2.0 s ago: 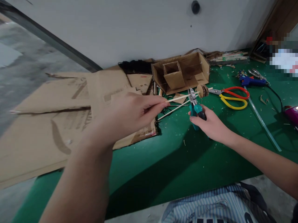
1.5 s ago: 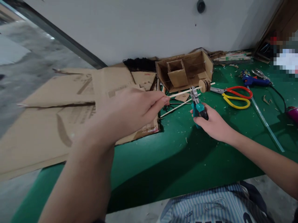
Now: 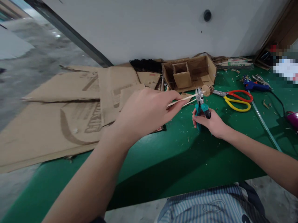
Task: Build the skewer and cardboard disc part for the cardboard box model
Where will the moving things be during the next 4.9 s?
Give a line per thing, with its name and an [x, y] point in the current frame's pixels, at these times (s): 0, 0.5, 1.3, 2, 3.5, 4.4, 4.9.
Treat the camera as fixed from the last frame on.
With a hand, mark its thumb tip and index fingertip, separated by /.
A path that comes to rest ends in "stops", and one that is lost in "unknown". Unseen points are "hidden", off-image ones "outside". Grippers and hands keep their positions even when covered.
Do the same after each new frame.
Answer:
skewer with cardboard discs: [207, 90] [201, 98] [205, 100] [200, 107] hidden [190, 123] [182, 118]
teal cutting pliers: [201, 107] [197, 113] [201, 111] [196, 118] [212, 103] [205, 103] [208, 102]
short skewer offcut: hidden hidden hidden hidden [177, 117] [183, 107] [183, 107]
left hand: [182, 101]/[178, 105] [180, 100]/[184, 105] [185, 95]/[189, 98] [185, 97]/[186, 105] [186, 103]/[186, 98] [196, 117]/[187, 117] [188, 109]/[182, 114]
right hand: [188, 119]/[193, 116] [188, 126]/[191, 121] [191, 123]/[192, 121] [188, 128]/[190, 128] [199, 115]/[202, 110] [205, 109]/[207, 97] [207, 106]/[208, 98]

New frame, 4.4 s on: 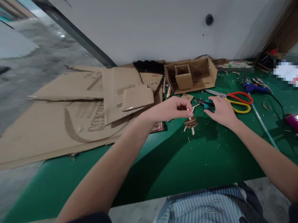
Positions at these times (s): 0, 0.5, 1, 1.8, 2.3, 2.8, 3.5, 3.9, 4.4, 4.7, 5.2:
skewer with cardboard discs: [191, 123] [183, 118] [208, 141] [198, 107] [200, 104] [200, 101] [199, 107] [202, 106] [202, 106] [202, 106] [197, 106]
teal cutting pliers: [206, 105] [209, 103] [208, 99] [210, 91] stops
thin metal blade: hidden hidden hidden hidden hidden hidden [150, 51] [213, 99] [213, 91] [210, 92] [212, 90]
long wooden skewer: [194, 107] [194, 107] [194, 107] [191, 105] [180, 117] [180, 117] [180, 117] [180, 117] [189, 103] [188, 99] [173, 96]
short skewer offcut: [185, 128] [185, 128] [185, 128] [185, 128] [185, 128] [185, 128] [185, 128] [185, 128] [191, 104] [191, 103] [192, 101]
left hand: [197, 118]/[189, 118] [190, 110]/[183, 114] [220, 134]/[207, 135] [197, 98]/[193, 104] [161, 84]/[163, 87] [168, 84]/[167, 82] [147, 65]/[150, 71] [204, 114]/[204, 121] [182, 105]/[180, 107] [183, 101]/[180, 99] [204, 109]/[208, 110]
right hand: [206, 110]/[208, 98] [208, 107]/[209, 100] [208, 104]/[209, 97] [198, 120]/[199, 106] [204, 109]/[204, 111] [206, 104]/[205, 107] [206, 109]/[203, 106] [206, 101]/[206, 105] [212, 95]/[210, 100] [206, 102]/[210, 100] [210, 99]/[213, 98]

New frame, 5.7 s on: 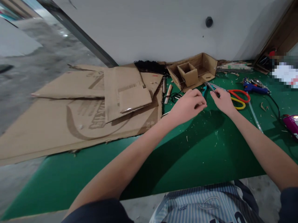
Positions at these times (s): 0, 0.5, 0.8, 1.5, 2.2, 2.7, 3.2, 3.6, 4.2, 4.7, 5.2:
skewer with cardboard discs: [191, 105] [186, 105] [186, 98] [189, 97] [193, 104] [193, 104] [180, 105] [188, 104] [195, 105] stops
thin metal blade: [212, 89] [212, 87] hidden hidden [204, 111] [211, 108] [198, 119] [197, 116] [208, 112] [206, 111] [204, 108]
left hand: [204, 104]/[204, 107] [188, 98]/[186, 101] [188, 91]/[187, 95] [189, 92]/[189, 94] [192, 98]/[191, 95] [191, 98]/[191, 94] [179, 97]/[177, 96] [187, 96]/[187, 93] [197, 97]/[195, 97] [198, 98]/[196, 97] [199, 98]/[198, 97]
right hand: [211, 92]/[215, 97] [214, 91]/[214, 95] [221, 96]/[225, 92] [222, 91]/[228, 87] [207, 110]/[208, 112] [215, 107]/[215, 107] [210, 114]/[203, 114] [207, 117]/[201, 113] [210, 113]/[216, 113] [207, 111]/[210, 110] [206, 109]/[213, 109]

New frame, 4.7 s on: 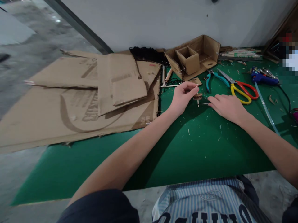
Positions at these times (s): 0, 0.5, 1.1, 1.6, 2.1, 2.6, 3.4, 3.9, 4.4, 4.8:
right hand: [210, 104]/[212, 102] [208, 101]/[215, 102] [208, 104]/[215, 104] [208, 102]/[216, 104] [209, 105]/[217, 107] [210, 109]/[217, 110] [209, 108]/[217, 110] [210, 107]/[217, 108] stops

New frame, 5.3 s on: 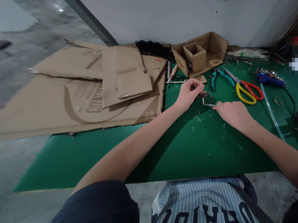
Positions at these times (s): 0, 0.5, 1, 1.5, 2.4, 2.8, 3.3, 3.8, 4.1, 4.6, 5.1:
skewer with cardboard discs: [203, 94] [189, 93] [176, 93] stops
red and yellow scissors: [240, 85] [240, 85] [240, 85] [240, 85] [243, 86] [263, 56] [252, 66] [252, 68] [238, 80] [227, 91] [225, 92]
thin metal blade: [211, 105] [220, 97] [222, 95] [253, 99] stops
small cardboard piece: [202, 79] [202, 79] [202, 80] [203, 80] [204, 71] [223, 101] [230, 97] [236, 94] [204, 64] [197, 45] [205, 53]
left hand: [203, 86]/[201, 87] [194, 90]/[190, 89] [198, 80]/[198, 78] [200, 82]/[200, 76] [199, 81]/[204, 68] [216, 101]/[220, 101] [239, 105]/[240, 103] [228, 98]/[234, 96] [201, 73]/[203, 66] [193, 53]/[180, 48] [199, 63]/[190, 56]
right hand: [215, 107]/[222, 109] [224, 99]/[228, 100] [227, 94]/[230, 93] [242, 90]/[246, 88] [242, 91]/[247, 78] [254, 74]/[264, 57] [244, 81]/[260, 60] [244, 78]/[253, 64] [232, 85]/[230, 80] [222, 104]/[221, 84] [218, 105]/[219, 88]

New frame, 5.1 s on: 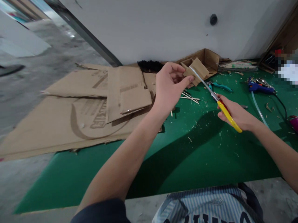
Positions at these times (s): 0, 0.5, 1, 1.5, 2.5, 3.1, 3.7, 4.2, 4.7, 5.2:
red and yellow scissors: [219, 102] [219, 103] [218, 104] [221, 106] [233, 92] [233, 91] [222, 92] [220, 94] [225, 96] [219, 102]
small cardboard piece: [196, 72] [197, 74] [197, 76] [201, 80] [204, 86] [202, 85] [215, 100] [216, 102] [203, 90] [185, 73]
left hand: [193, 79]/[184, 74] [194, 78]/[186, 75] [194, 80]/[186, 79] [196, 84]/[189, 82] [202, 88]/[204, 82] [206, 89]/[206, 83] [215, 102]/[211, 101] [216, 107]/[214, 109] [205, 91]/[203, 93] [191, 73]/[183, 83]
right hand: [212, 114]/[213, 98] [212, 112]/[213, 102] [212, 115]/[212, 107] [213, 112]/[218, 111] [227, 91]/[230, 103] [224, 92]/[226, 100] [215, 103]/[217, 92] [214, 107]/[216, 95] [216, 103]/[219, 97] [213, 116]/[215, 100]

